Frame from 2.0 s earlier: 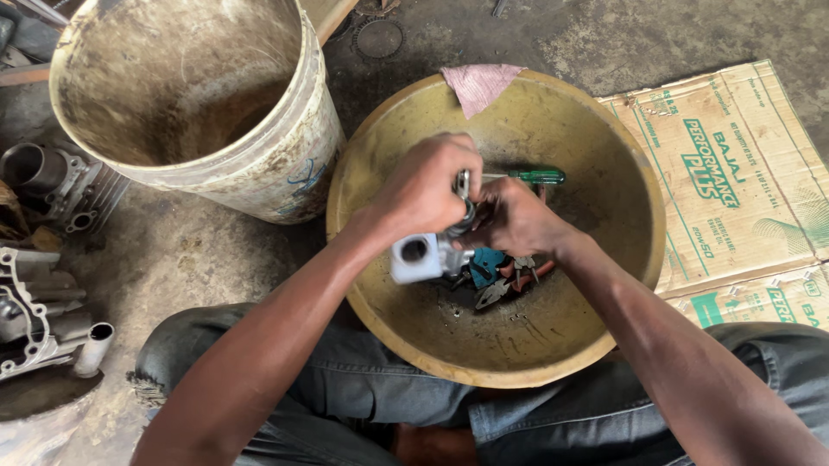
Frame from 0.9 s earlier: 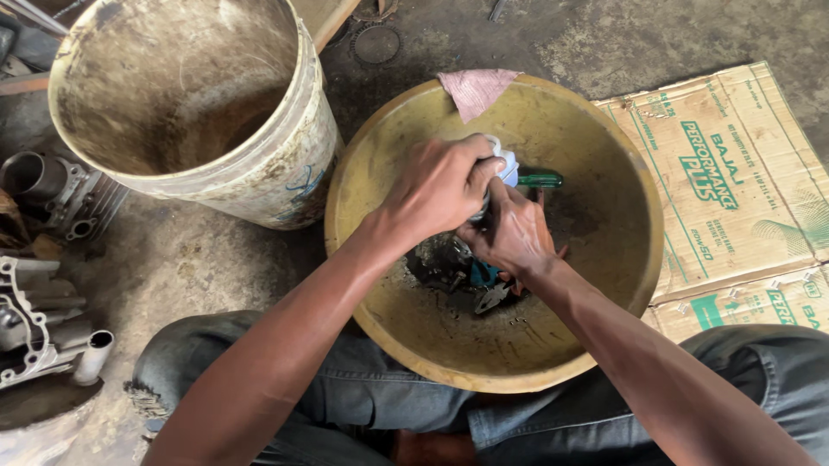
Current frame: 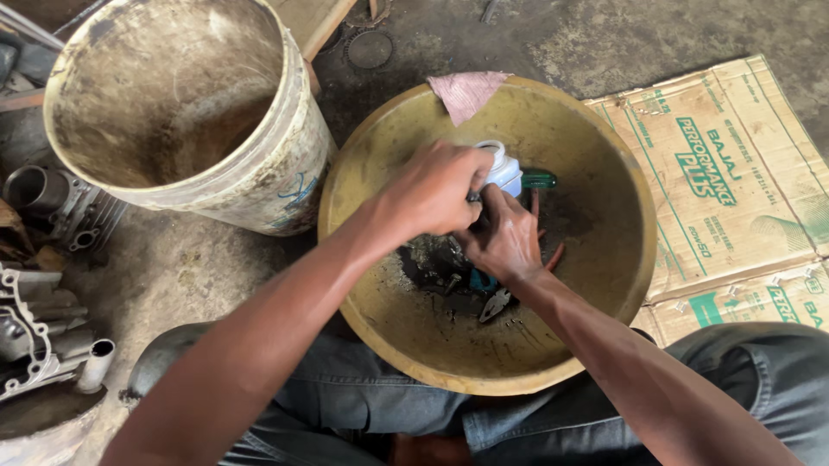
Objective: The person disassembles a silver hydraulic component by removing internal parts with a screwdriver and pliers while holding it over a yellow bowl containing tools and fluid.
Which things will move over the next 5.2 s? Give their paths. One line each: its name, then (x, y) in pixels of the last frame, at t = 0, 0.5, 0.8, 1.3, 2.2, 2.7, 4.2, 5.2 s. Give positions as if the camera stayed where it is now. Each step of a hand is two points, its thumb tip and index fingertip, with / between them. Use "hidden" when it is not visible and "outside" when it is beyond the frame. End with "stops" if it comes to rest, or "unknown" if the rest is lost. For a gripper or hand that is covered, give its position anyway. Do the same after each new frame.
silver master cylinder with white reservoir: (497, 181) (483, 192) (483, 204) (492, 215) (486, 228) (491, 230) (489, 239) (487, 248)
metal push rod with black rubber boot: (473, 198) (459, 193) (470, 182) (474, 196) (480, 204) (485, 206) (484, 215) hidden
circlip pliers with one pink and one bare handle: (535, 205) hidden hidden hidden (529, 139) (528, 139) (509, 144) (511, 133)
left hand: (457, 204)/(468, 191) (457, 217)/(460, 190) (466, 208)/(466, 186) (468, 212)/(474, 198) (482, 191)/(483, 180) (489, 190)/(489, 181) (498, 179)/(480, 167) (479, 211)/(486, 180)
right hand: (462, 226)/(479, 200) (467, 246)/(482, 206) (502, 245)/(528, 217) (528, 240)/(560, 204) (543, 101)/(542, 37) (545, 103)/(551, 30) (536, 72)/(504, 62) (558, 34)/(528, 76)

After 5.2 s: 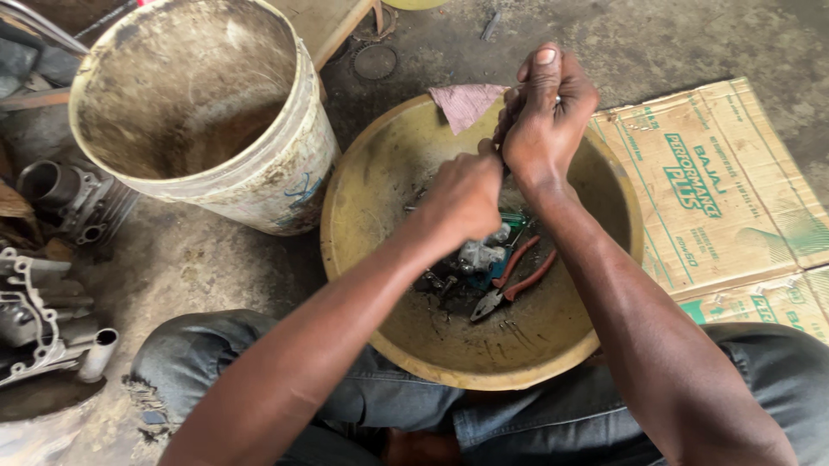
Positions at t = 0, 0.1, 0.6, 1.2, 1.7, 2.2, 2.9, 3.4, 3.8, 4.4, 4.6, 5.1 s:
silver master cylinder with white reservoir: (482, 246) (487, 250) (478, 208) (475, 218) (480, 215) (481, 214) (470, 243) (437, 237) (446, 236) stops
metal push rod with black rubber boot: hidden hidden hidden (453, 206) (418, 193) (411, 186) (445, 190) (470, 193) stops
circlip pliers with one pink and one bare handle: (506, 136) (510, 130) (542, 154) (546, 257) (546, 257) (546, 257) (546, 257) (536, 235) (532, 175) (512, 163) (509, 160) (526, 164)
left hand: (475, 210)/(483, 182) (464, 196)/(481, 146) (446, 213)/(468, 181) (467, 222)/(469, 197) (407, 186)/(429, 177) (399, 161)/(400, 160) (455, 271)/(465, 200) (430, 233)/(431, 200) (437, 236)/(425, 201) (445, 242)/(429, 206) stops
right hand: (550, 46)/(523, 84) (559, 47)/(529, 83) (605, 53)/(575, 84) (490, 230)/(488, 207) (497, 233)/(499, 215) (498, 231)/(497, 212) (519, 234)/(491, 233) (517, 216)/(496, 166) (565, 139)/(564, 78) (556, 143)/(535, 52) (552, 142)/(528, 49) (558, 128)/(547, 72)

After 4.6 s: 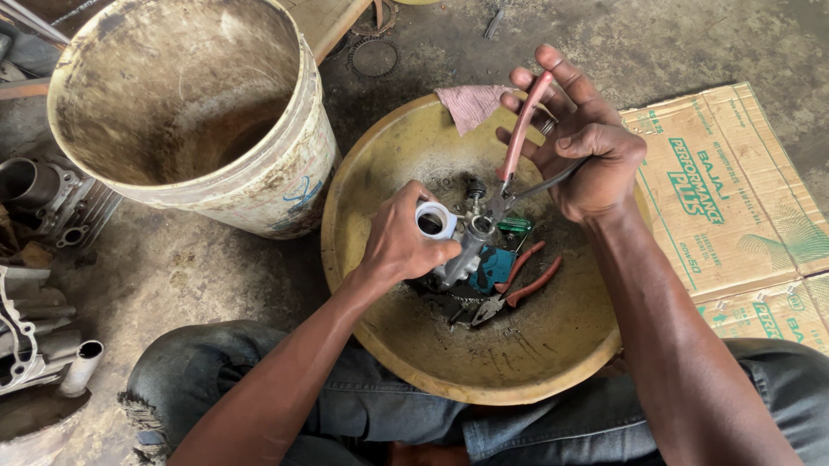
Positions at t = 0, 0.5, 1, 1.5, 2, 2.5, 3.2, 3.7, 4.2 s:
circlip pliers with one pink and one bare handle: (521, 166) (535, 168) (519, 166) (519, 178) (518, 175) (515, 177) (533, 169) stops
left hand: (449, 246)/(430, 207) (448, 246)/(430, 207) (451, 251)/(433, 211) (451, 252)/(433, 211) (452, 252)/(432, 212) (451, 253)/(433, 212) (447, 255)/(432, 214) (432, 230)/(423, 225) (440, 238)/(433, 220)
right hand: (568, 148)/(543, 49) (570, 132)/(559, 73) (561, 147)/(532, 54) (557, 148)/(533, 83) (556, 148)/(542, 74) (550, 142)/(530, 106) (574, 124)/(567, 97) (578, 129)/(555, 86) (599, 125)/(589, 107)

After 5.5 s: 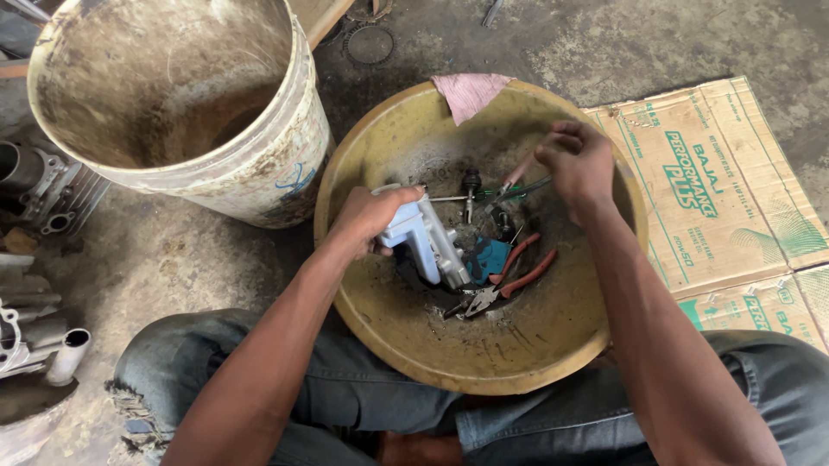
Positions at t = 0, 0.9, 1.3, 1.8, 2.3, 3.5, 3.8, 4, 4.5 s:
silver master cylinder with white reservoir: (424, 236) (408, 204) (414, 193) (430, 210) (412, 203) (405, 189) (412, 178) (409, 172) (413, 161)
circlip pliers with one pink and one bare handle: (521, 184) (495, 218) (496, 258) (486, 255) stops
red-handled combination pliers: (504, 282) (504, 282) (504, 282) (504, 282) (497, 290) (511, 226) (517, 202) (497, 234) (462, 224)
left hand: (420, 192)/(414, 206) (415, 185)/(396, 179) (406, 176)/(397, 159) (390, 151)/(419, 161) (369, 140)/(390, 145) (351, 129)/(378, 138) (373, 136)/(383, 130) (383, 139)/(382, 128) (414, 146)/(375, 121)
right hand: (540, 153)/(555, 129) (534, 237)/(527, 234) (502, 265)/(509, 257) (461, 204)/(457, 203) (506, 275)/(515, 274) (496, 209)/(497, 200) (492, 220)/(505, 222) (486, 240)/(487, 219) (463, 263)/(464, 218)

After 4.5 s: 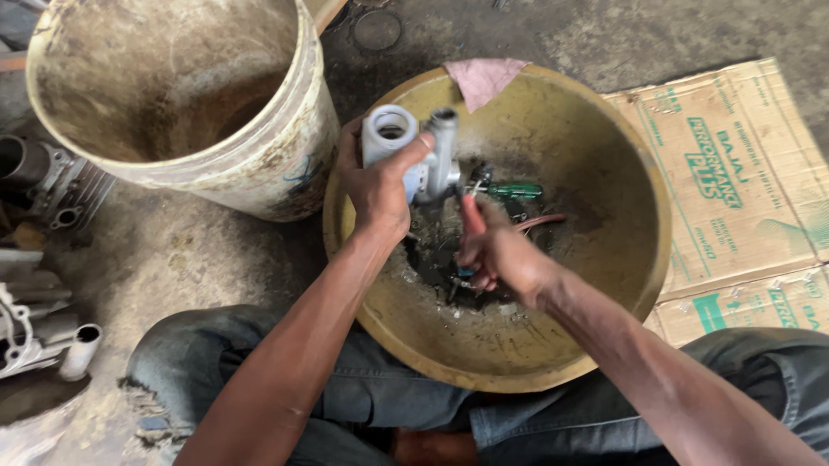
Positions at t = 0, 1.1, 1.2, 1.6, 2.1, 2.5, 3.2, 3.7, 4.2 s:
red-handled combination pliers: (473, 220) (546, 208) (481, 212) (536, 201) (475, 213) (491, 205) (535, 188) (552, 198) (503, 201)
left hand: (422, 139)/(381, 114) (425, 141)/(380, 112) (434, 144)/(394, 115) (426, 139)/(386, 109) (426, 139)/(388, 114) (415, 129)/(375, 110) (423, 135)/(381, 112) (413, 133)/(367, 111) (386, 124)/(361, 112)
right hand: (473, 260)/(473, 213) (513, 222)/(513, 221) (473, 249)/(469, 201) (507, 219)/(509, 220) (474, 257)/(464, 216) (478, 245)/(497, 238) (516, 217)/(530, 203) (523, 215)/(533, 212) (495, 242)/(510, 196)

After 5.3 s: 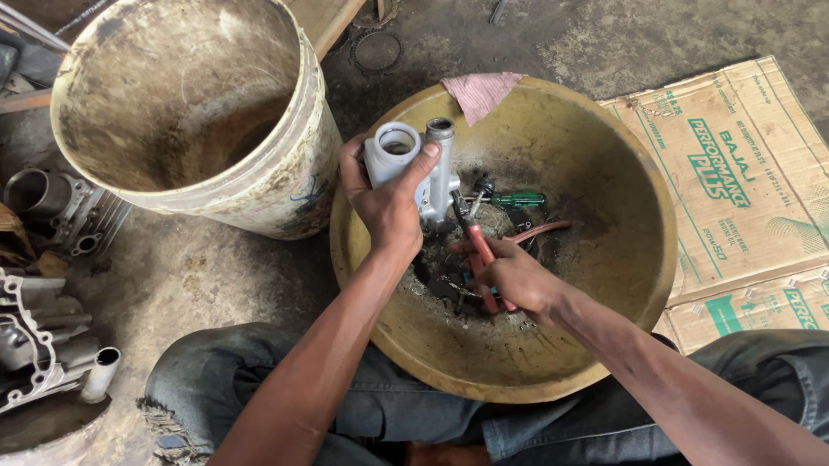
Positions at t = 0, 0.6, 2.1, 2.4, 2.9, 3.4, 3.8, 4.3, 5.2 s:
red-handled combination pliers: (479, 249) (495, 227) (525, 235) (517, 239) (514, 233) (524, 220) (513, 243) (509, 228) (510, 244)
left hand: (430, 149)/(379, 135) (461, 184)/(427, 142) (453, 192)/(440, 167) (455, 201)/(441, 179) (458, 202)/(443, 181) (445, 186)/(433, 162) (448, 194)/(439, 167) (449, 188)/(439, 163) (448, 197)/(439, 170)
right hand: (476, 285)/(453, 246) (499, 271)/(485, 263) (570, 275)/(517, 242) (569, 278)/(514, 256) (539, 257)/(508, 240) (556, 238)/(526, 235) (562, 280)/(506, 264) (551, 248)/(502, 238) (553, 290)/(501, 266)

